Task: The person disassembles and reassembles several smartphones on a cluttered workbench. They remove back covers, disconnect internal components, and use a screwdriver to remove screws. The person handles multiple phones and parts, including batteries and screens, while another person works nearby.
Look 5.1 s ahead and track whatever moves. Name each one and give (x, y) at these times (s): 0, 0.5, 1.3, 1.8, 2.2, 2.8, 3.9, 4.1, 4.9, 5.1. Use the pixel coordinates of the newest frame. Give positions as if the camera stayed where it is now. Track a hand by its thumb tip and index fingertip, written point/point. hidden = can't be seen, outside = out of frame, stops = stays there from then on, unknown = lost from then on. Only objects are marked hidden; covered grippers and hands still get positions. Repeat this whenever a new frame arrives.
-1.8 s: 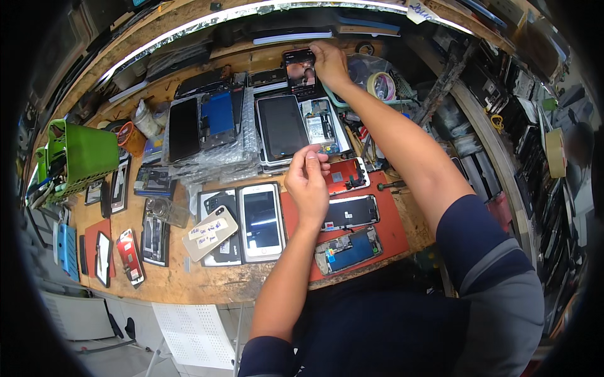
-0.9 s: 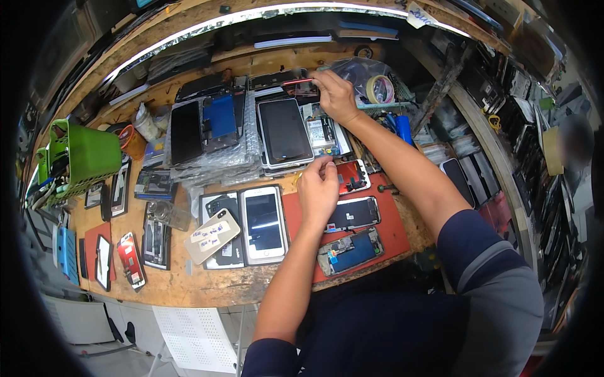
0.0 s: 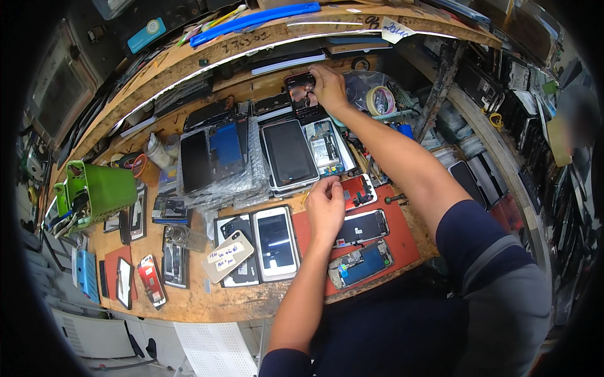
cracked black phone screen: (360, 228) (360, 228) (360, 228) (360, 228) (356, 229) (351, 246) (351, 247) (350, 246) (351, 239) (350, 238)
left hand: (335, 182)/(336, 178) (333, 183)/(333, 179) (332, 180)/(331, 178) (267, 254)/(280, 259) (294, 302)/(292, 298) (336, 291)/(340, 273) (347, 289)/(343, 272) (348, 289)/(343, 273) (343, 260)/(332, 229) (341, 259)/(331, 226)
right hand: (313, 72)/(310, 68) (305, 83)/(302, 81) (319, 74)/(319, 74) (381, 213)/(380, 197) (377, 229)/(372, 213) (374, 242)/(369, 237) (374, 244)/(369, 238) (373, 244)/(367, 237) (384, 234)/(380, 217) (364, 259)/(364, 254)

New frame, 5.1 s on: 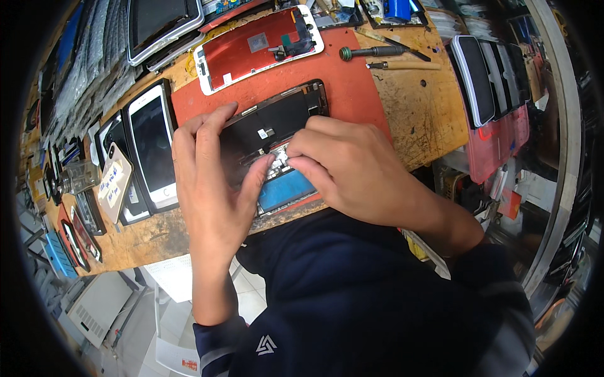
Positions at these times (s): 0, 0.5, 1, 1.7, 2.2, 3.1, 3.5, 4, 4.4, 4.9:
cracked black phone screen: (269, 125) (268, 125) (269, 121) (268, 121) (266, 122) (265, 148) (270, 150) (270, 165) (270, 169) (291, 176)
left hand: (261, 159)/(230, 106) (266, 164)/(228, 102) (265, 161)/(230, 98) (267, 164)/(229, 100) (268, 162)/(228, 101) (251, 202)/(252, 189) (258, 200)/(265, 181) (258, 207)/(263, 184) (259, 212)/(266, 181) (259, 218)/(242, 159)
right hand: (299, 162)/(298, 153) (291, 163)/(300, 154) (289, 164)/(297, 154) (291, 165)/(298, 157) (292, 158)/(295, 151) (320, 131)/(304, 120) (316, 137)/(302, 125) (314, 151)/(308, 135) (314, 156)/(310, 137) (327, 196)/(309, 153)

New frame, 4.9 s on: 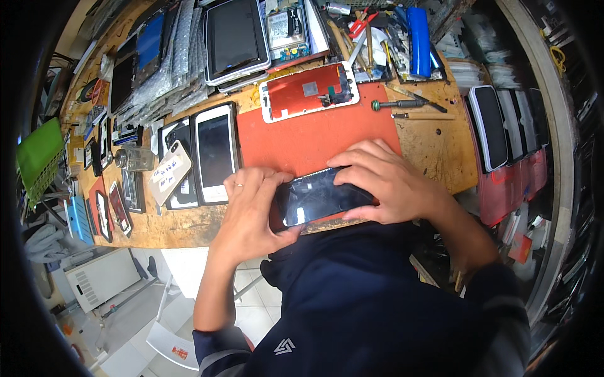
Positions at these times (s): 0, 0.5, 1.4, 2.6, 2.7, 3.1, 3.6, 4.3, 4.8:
right hand: (349, 218)/(339, 180) (357, 213)/(347, 160) (356, 213)/(360, 157) (363, 209)/(359, 157) (363, 209)/(358, 157) (365, 208)/(359, 155) (365, 209)/(360, 156) (366, 206)/(363, 152) (366, 207)/(362, 152)

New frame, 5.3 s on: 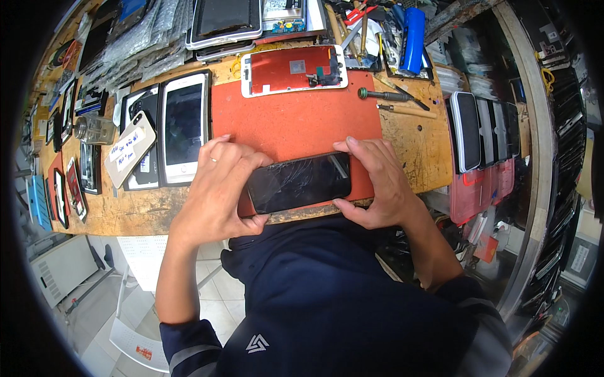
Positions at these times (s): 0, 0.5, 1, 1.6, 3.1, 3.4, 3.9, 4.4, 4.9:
left hand: (256, 214)/(266, 162) (258, 215)/(267, 164) (257, 215)/(267, 148) (279, 225)/(280, 216) (299, 197)/(293, 191) (302, 207)/(292, 198) (262, 265)/(272, 243) (273, 235)/(291, 216) (266, 234)/(283, 216)

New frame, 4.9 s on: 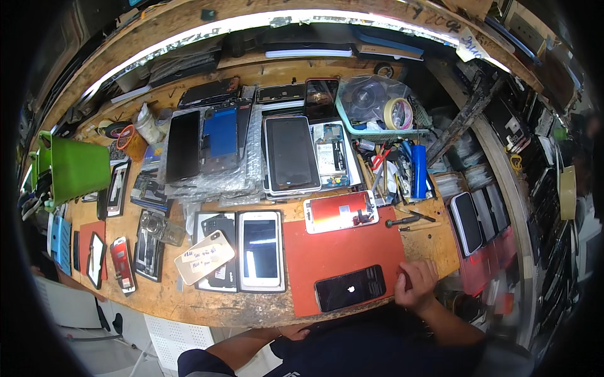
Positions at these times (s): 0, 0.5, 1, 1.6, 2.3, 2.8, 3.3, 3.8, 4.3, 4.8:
left hand: (304, 333)/(320, 317) (306, 335)/(320, 318) (308, 343)/(324, 327) (309, 347)/(322, 332) (312, 341)/(328, 323) (307, 341)/(314, 326) (129, 260)/(105, 257) (131, 252)/(114, 249) (129, 259)/(120, 266) (114, 254)/(113, 264)
right hand: (403, 276)/(403, 265) (399, 274)/(399, 263) (407, 279)/(408, 276) (396, 276)/(404, 282) (399, 267)/(409, 279) (404, 264)/(413, 277) (404, 262)/(414, 274) (403, 262)/(412, 274) (402, 265)/(410, 276) (398, 268)/(407, 278)

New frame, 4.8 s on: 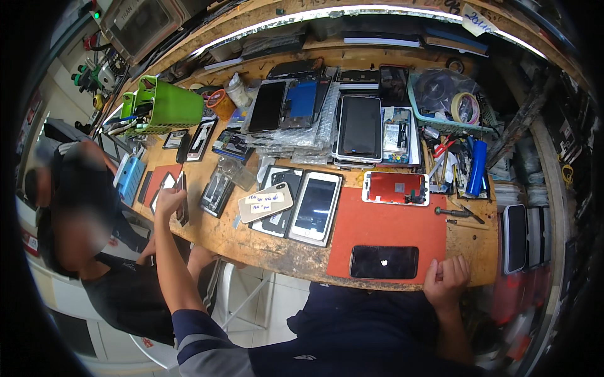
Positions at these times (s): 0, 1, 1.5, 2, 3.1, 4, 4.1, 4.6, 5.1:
white-framed screen with red backing: (182, 197) (281, 97) stops
gold iPhone with handwritten label: (265, 203) (265, 203) (265, 203) (265, 203) (271, 174) (364, 184) stops
left hand: (184, 192)/(180, 200) (305, 91)/(273, 94) (235, 268)/(231, 220) (244, 264)/(244, 235) (242, 170)/(279, 146) (328, 149)/(372, 139) stops
right hand: (437, 263)/(441, 275) (436, 261)/(441, 275) (440, 262)/(444, 276) (446, 260)/(449, 275) (430, 228)/(436, 237) (380, 204)/(371, 209) (380, 207)/(372, 210) (371, 224)/(369, 200) (365, 221)/(370, 192)

